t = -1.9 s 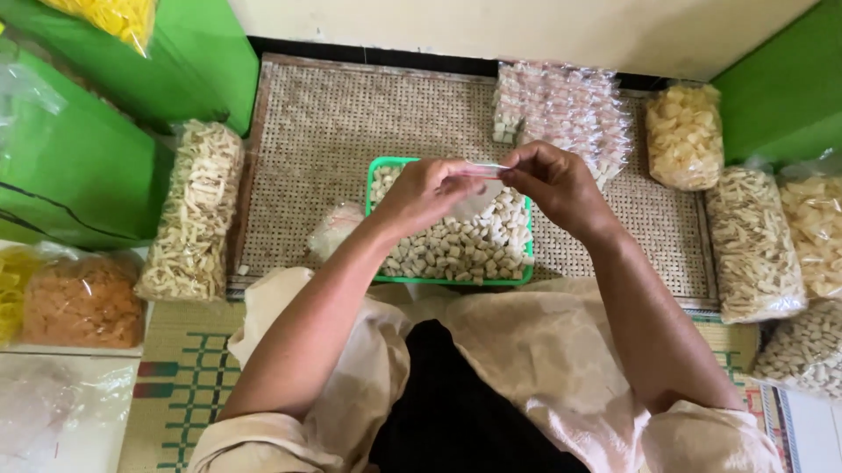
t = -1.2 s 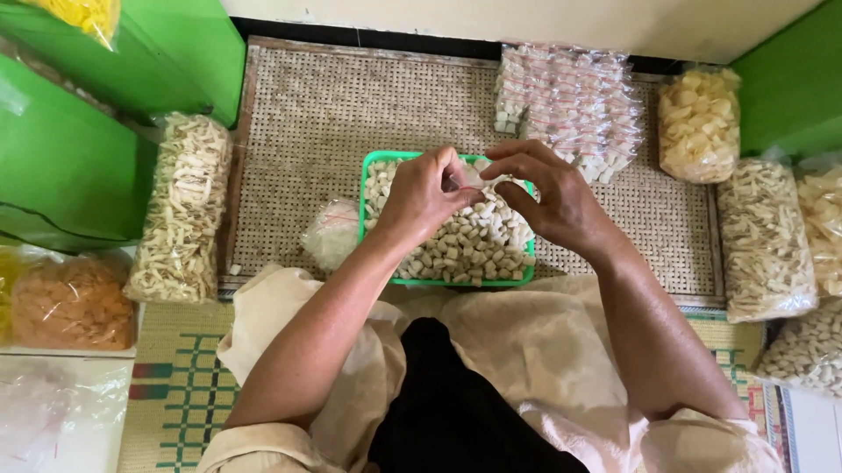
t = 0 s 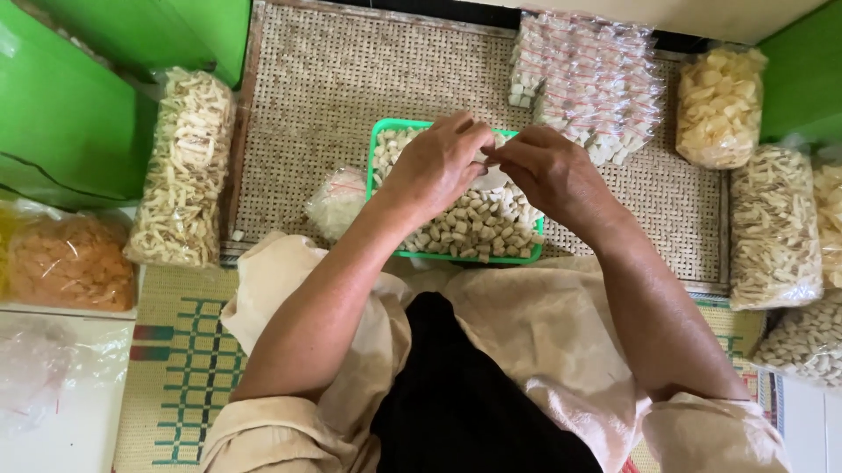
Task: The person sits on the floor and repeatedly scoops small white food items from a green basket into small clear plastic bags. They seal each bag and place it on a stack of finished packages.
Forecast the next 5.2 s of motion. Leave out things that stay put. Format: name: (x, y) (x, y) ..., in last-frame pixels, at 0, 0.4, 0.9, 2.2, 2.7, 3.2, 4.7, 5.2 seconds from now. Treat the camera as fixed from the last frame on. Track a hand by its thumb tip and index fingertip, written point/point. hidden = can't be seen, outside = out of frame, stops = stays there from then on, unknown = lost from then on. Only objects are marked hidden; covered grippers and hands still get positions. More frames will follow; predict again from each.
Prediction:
small clear zip bag with red stripe: (489, 172) (486, 169) (468, 149) (467, 151) (475, 170) (473, 175) (484, 146) (471, 135)
left hand: (476, 168)/(488, 148) (455, 174)/(465, 159) (448, 138)/(446, 126) (434, 143)/(438, 157) (454, 162)/(459, 168) (459, 163)/(465, 167) (464, 144)/(460, 147) (451, 134)/(448, 133)
right hand: (501, 163)/(494, 165) (495, 157)/(488, 154) (513, 140)/(509, 111) (503, 134)/(499, 120) (491, 152)/(494, 139) (483, 161)/(475, 150) (479, 177)/(483, 175) (479, 172)/(476, 169)

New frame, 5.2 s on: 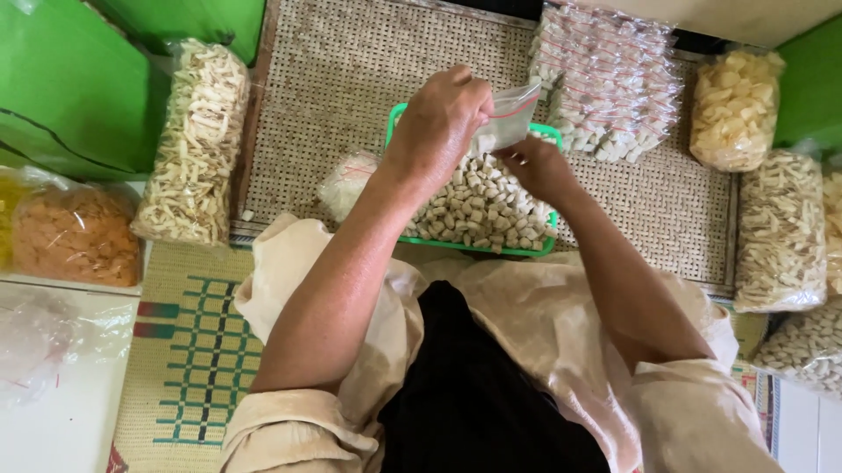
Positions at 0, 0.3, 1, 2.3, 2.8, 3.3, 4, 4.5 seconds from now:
small clear zip bag with red stripe: (505, 118) (497, 113) (482, 115) (481, 116) (503, 124) (512, 147) (518, 137) (508, 113)
left hand: (483, 117)/(483, 115) (470, 111)/(470, 114) (459, 112)/(458, 123) (456, 115)/(457, 121) (482, 125)/(478, 133) (491, 143)/(495, 142) (490, 137)/(494, 142) (483, 114)/(481, 119)
right hand: (500, 161)/(496, 158) (457, 165)/(461, 176) (469, 182)/(464, 178) (466, 177)/(464, 171) (587, 99)/(585, 76) (531, 131)/(524, 116) (550, 128)/(543, 84) (520, 138)/(517, 130)

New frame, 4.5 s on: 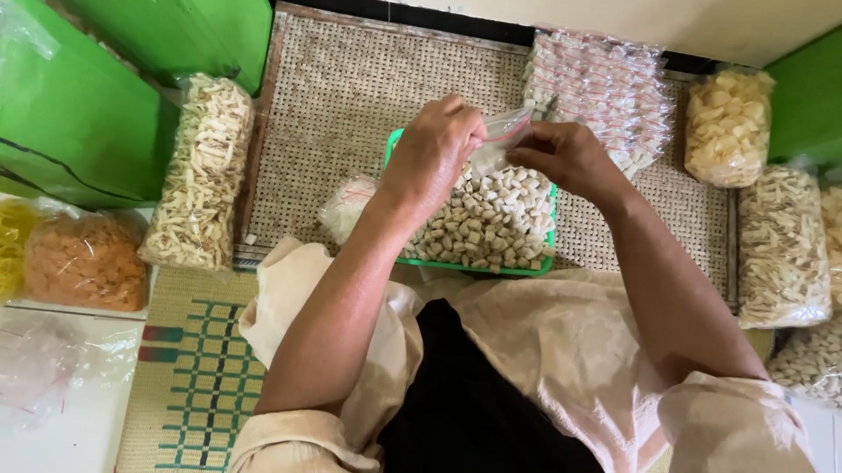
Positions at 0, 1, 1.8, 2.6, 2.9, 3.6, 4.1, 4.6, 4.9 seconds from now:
small clear zip bag with red stripe: (497, 141) (482, 124) (484, 128) (483, 124) (485, 126) (480, 123) (477, 123) (477, 126) (485, 132)
left hand: (473, 142)/(470, 148) (460, 133)/(458, 131) (459, 134)/(459, 134) (458, 137)/(460, 129) (460, 137)/(461, 131) (458, 132)/(454, 131) (443, 134)/(453, 126) (455, 133)/(452, 134) (463, 138)/(458, 142)
right hand: (511, 164)/(507, 155) (521, 176)/(522, 165) (515, 168)/(516, 162) (472, 185)/(488, 177) (455, 193)/(472, 189) (436, 207)/(448, 209) (429, 212)/(444, 211) (447, 207)/(451, 204) (510, 143)/(509, 134)

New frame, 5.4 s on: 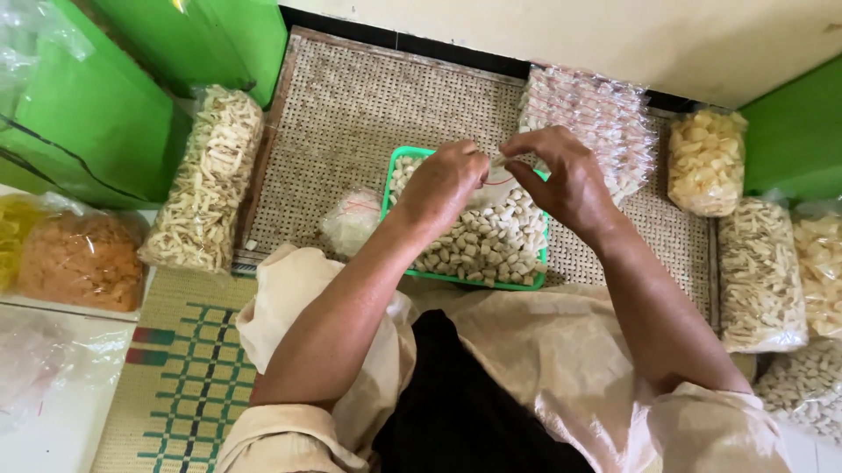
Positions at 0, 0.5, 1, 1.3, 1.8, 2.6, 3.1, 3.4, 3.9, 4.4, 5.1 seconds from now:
small clear zip bag with red stripe: (493, 185) (486, 188) (488, 173) (492, 166) (489, 164) stops
left hand: (476, 188)/(475, 187) (472, 181)/(476, 182) (469, 174)/(469, 176) (471, 171)/(469, 175) (467, 170)/(461, 174) (468, 165)/(459, 169) stops
right hand: (506, 165)/(500, 154) (501, 168)/(487, 174) (511, 180)/(503, 135) (465, 198)/(470, 152) (461, 196)/(463, 170) (470, 189)/(467, 173) (473, 182)/(471, 146) (480, 180)/(479, 145) (479, 199)/(474, 169) (470, 184)/(465, 171) (474, 187)/(468, 172)

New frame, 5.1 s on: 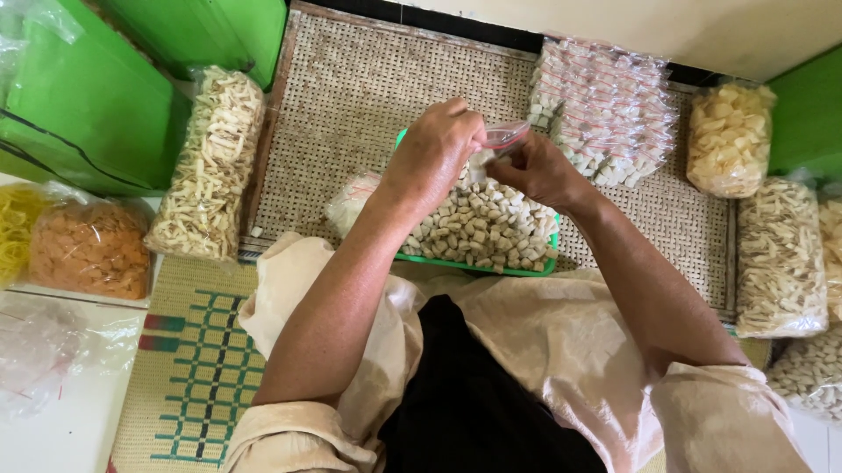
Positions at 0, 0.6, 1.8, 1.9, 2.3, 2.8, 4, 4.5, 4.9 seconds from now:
small clear zip bag with red stripe: (497, 143) (491, 138) (487, 141) (487, 141) (486, 139) (501, 111) (500, 106) (508, 118) (510, 133)
left hand: (475, 144)/(468, 154) (466, 138)/(468, 148) (467, 139)/(466, 148) (466, 137)/(467, 145) (464, 137)/(474, 128) (485, 152)/(476, 134) (481, 139)/(474, 125) (477, 147)/(477, 136) (481, 155)/(489, 122)
right hand: (484, 173)/(478, 157) (477, 165)/(475, 150) (484, 167)/(478, 153) (486, 166)/(483, 158) (483, 169)/(485, 164) (490, 152)/(492, 136) (508, 137)/(513, 130) (501, 133)/(511, 126) (505, 143)/(507, 125)

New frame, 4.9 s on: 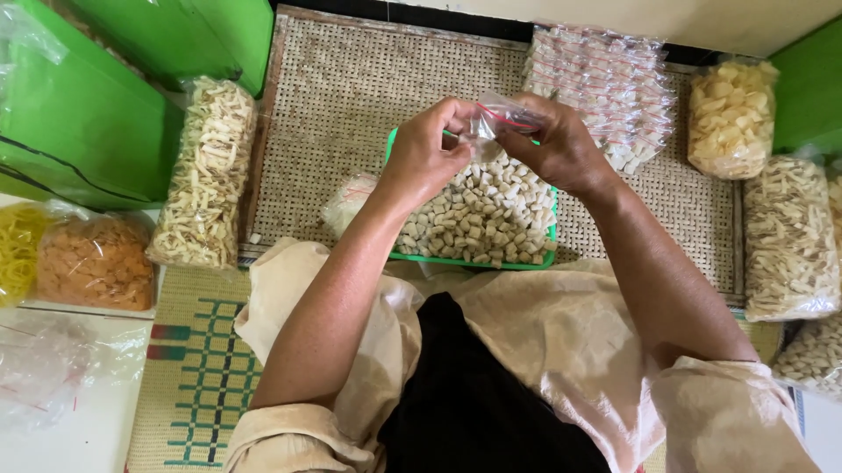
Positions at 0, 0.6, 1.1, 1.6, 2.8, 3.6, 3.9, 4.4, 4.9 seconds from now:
small clear zip bag with red stripe: (495, 126) (496, 121) (480, 104) (472, 102) (462, 107) (473, 93) (475, 104) (486, 114) (490, 123)
left hand: (467, 150)/(473, 116) (489, 147)/(478, 144) (480, 136)/(477, 120) (479, 134)/(474, 123) (479, 139)/(477, 123) (474, 129)/(473, 117) (477, 130)/(468, 110) (485, 132)/(475, 116) (489, 139)/(485, 122)
right hand: (489, 136)/(491, 118) (497, 136)/(500, 125) (498, 151)/(500, 124) (488, 141)/(494, 118) (501, 130)/(507, 119) (512, 126)/(507, 108) (503, 136)/(496, 125) (509, 128)/(513, 122) (514, 125)/(523, 108)

